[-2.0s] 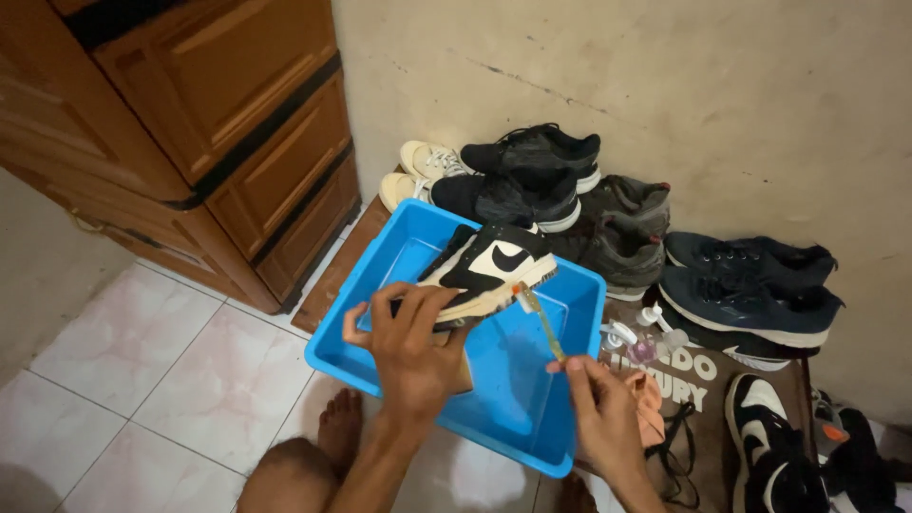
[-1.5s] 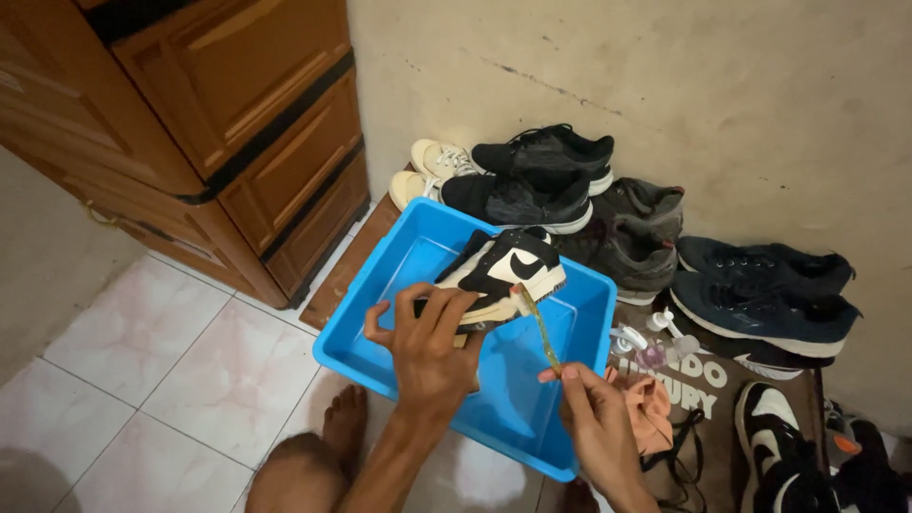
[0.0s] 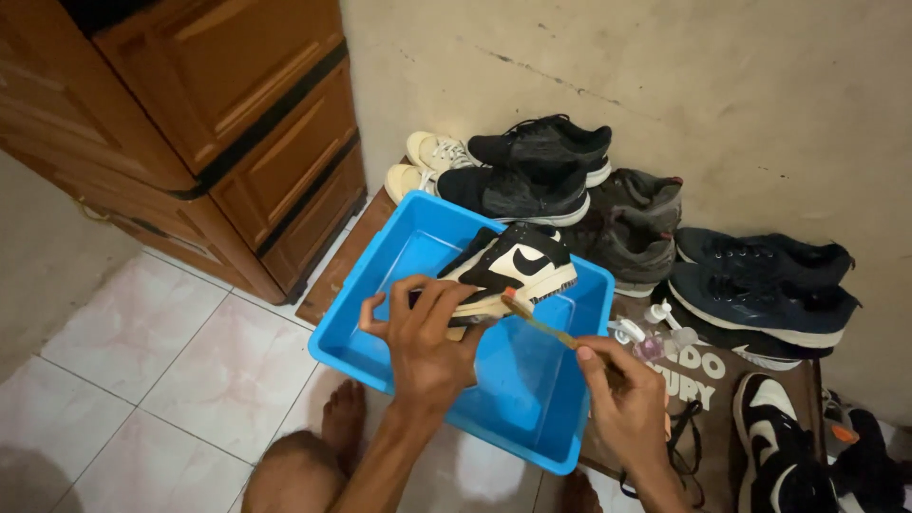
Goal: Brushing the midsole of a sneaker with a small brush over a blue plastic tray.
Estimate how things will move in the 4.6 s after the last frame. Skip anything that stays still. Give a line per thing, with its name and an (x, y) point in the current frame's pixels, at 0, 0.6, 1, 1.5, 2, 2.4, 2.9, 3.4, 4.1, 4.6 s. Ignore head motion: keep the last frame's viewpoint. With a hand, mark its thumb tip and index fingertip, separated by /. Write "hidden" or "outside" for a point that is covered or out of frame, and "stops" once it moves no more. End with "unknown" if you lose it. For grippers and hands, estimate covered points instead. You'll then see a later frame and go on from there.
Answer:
black and white sneaker: (499, 276) (494, 274) (488, 271) (482, 271) (486, 269) (482, 268) (486, 266) (487, 266) (481, 269) (488, 276)
yellow-green toothbrush: (546, 328) (539, 325) (532, 324) (564, 303) (615, 290) (595, 294) (599, 289) (609, 285) (565, 297) (514, 334)
left hand: (493, 324)/(478, 292) (490, 323)/(474, 288) (488, 321)/(468, 286) (485, 323)/(459, 286) (475, 319)/(453, 291) (477, 320)/(456, 289) (478, 320)/(456, 289) (479, 321)/(457, 289) (486, 318)/(456, 285) (487, 322)/(467, 289)
right hand: (581, 354)/(572, 350) (569, 361)/(557, 359) (564, 356)/(548, 368) (588, 339)/(569, 350) (638, 325)/(620, 328) (617, 332)/(606, 332) (628, 322)/(600, 336) (629, 318)/(608, 325) (589, 333)/(575, 345) (548, 368)/(539, 370)

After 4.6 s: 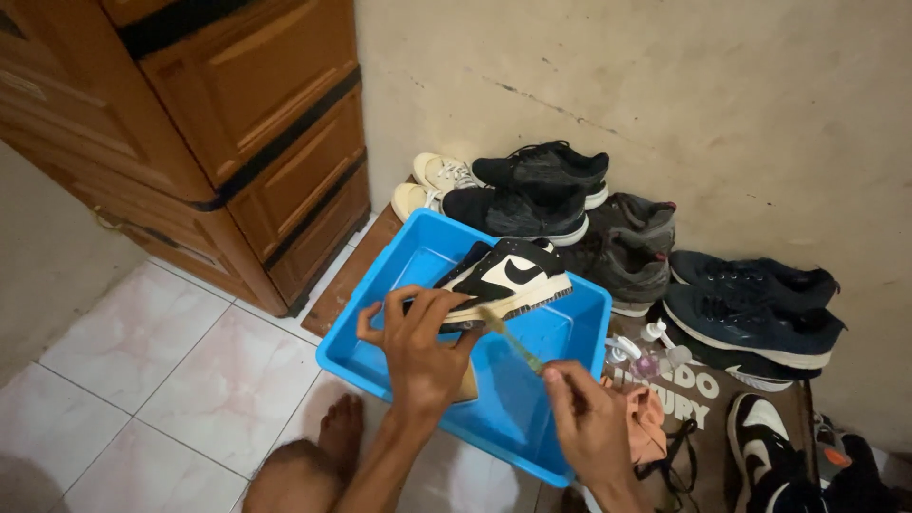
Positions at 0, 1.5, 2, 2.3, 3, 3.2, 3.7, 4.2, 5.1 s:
yellow-green toothbrush: (516, 345) (610, 299) (599, 303) (614, 301) (578, 309) (563, 316) (526, 336) (541, 330) (557, 331)
right hand: (548, 378)/(539, 380) (628, 331)/(611, 342) (620, 336)/(606, 340) (630, 330)/(612, 335) (598, 341)/(587, 348) (585, 351)/(574, 362) (554, 374)/(543, 382) (572, 358)/(558, 360) (578, 363)/(555, 391)

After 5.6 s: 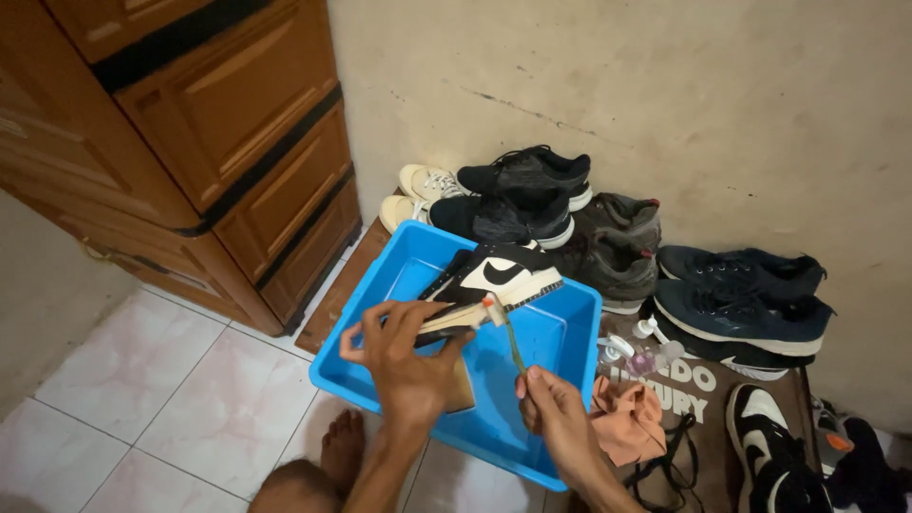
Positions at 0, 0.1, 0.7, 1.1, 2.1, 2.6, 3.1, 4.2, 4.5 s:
yellow-green toothbrush: (510, 336) (510, 339) (516, 360) (541, 328) (511, 338) (527, 329) (569, 307) (607, 293) (609, 291)
right hand: (534, 369)/(519, 399) (537, 372)/(519, 402) (545, 386)/(535, 396) (567, 360)/(549, 383) (542, 371)/(532, 388) (553, 358)/(541, 387) (589, 338)/(576, 363) (624, 326)/(608, 343) (628, 328)/(609, 343)

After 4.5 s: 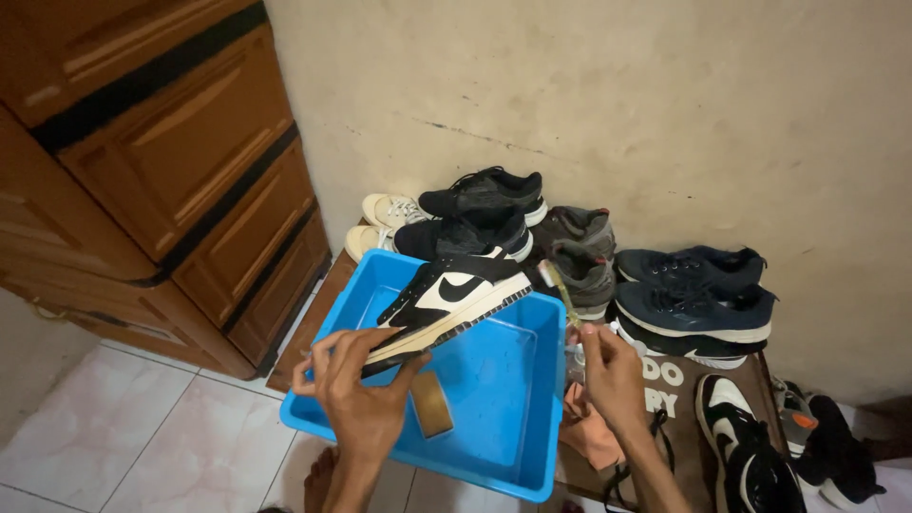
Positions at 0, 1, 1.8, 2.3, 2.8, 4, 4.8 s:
yellow-green toothbrush: (564, 296) (513, 329) (476, 347) (480, 376) (481, 355) (484, 355) (533, 318)
left hand: (430, 358)/(399, 333) (437, 362)/(409, 331) (439, 365)/(413, 335) (431, 350)/(403, 331) (450, 367)/(420, 338) (437, 359)/(410, 329) (428, 360)/(400, 332)
right hand: (585, 330)/(570, 346) (537, 357)/(533, 382) (504, 369)/(495, 372) (509, 394)/(503, 395) (502, 383)/(492, 415) (511, 381)/(503, 387) (555, 345)/(541, 372)

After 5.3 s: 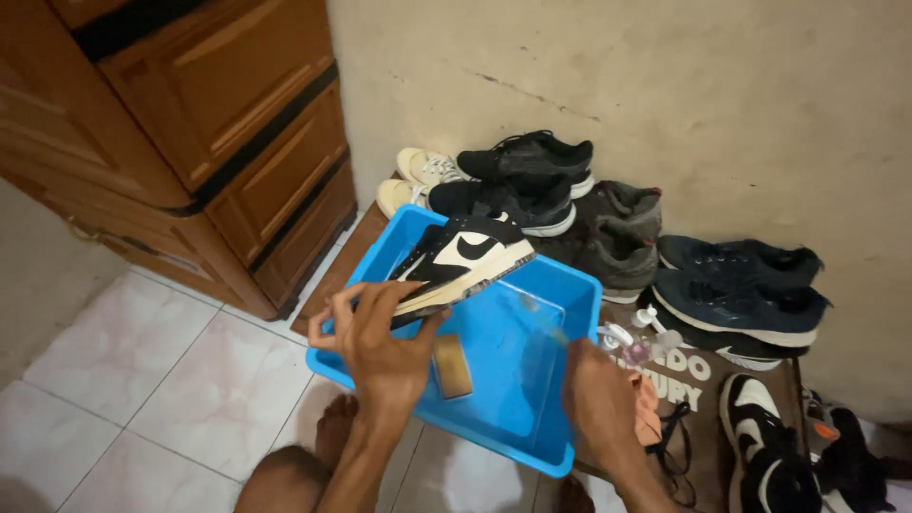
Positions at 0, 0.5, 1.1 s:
yellow-green toothbrush: (551, 326) (496, 355) (500, 335)
right hand: (573, 368)/(578, 359) (525, 376)/(527, 375) (512, 363)/(521, 373)

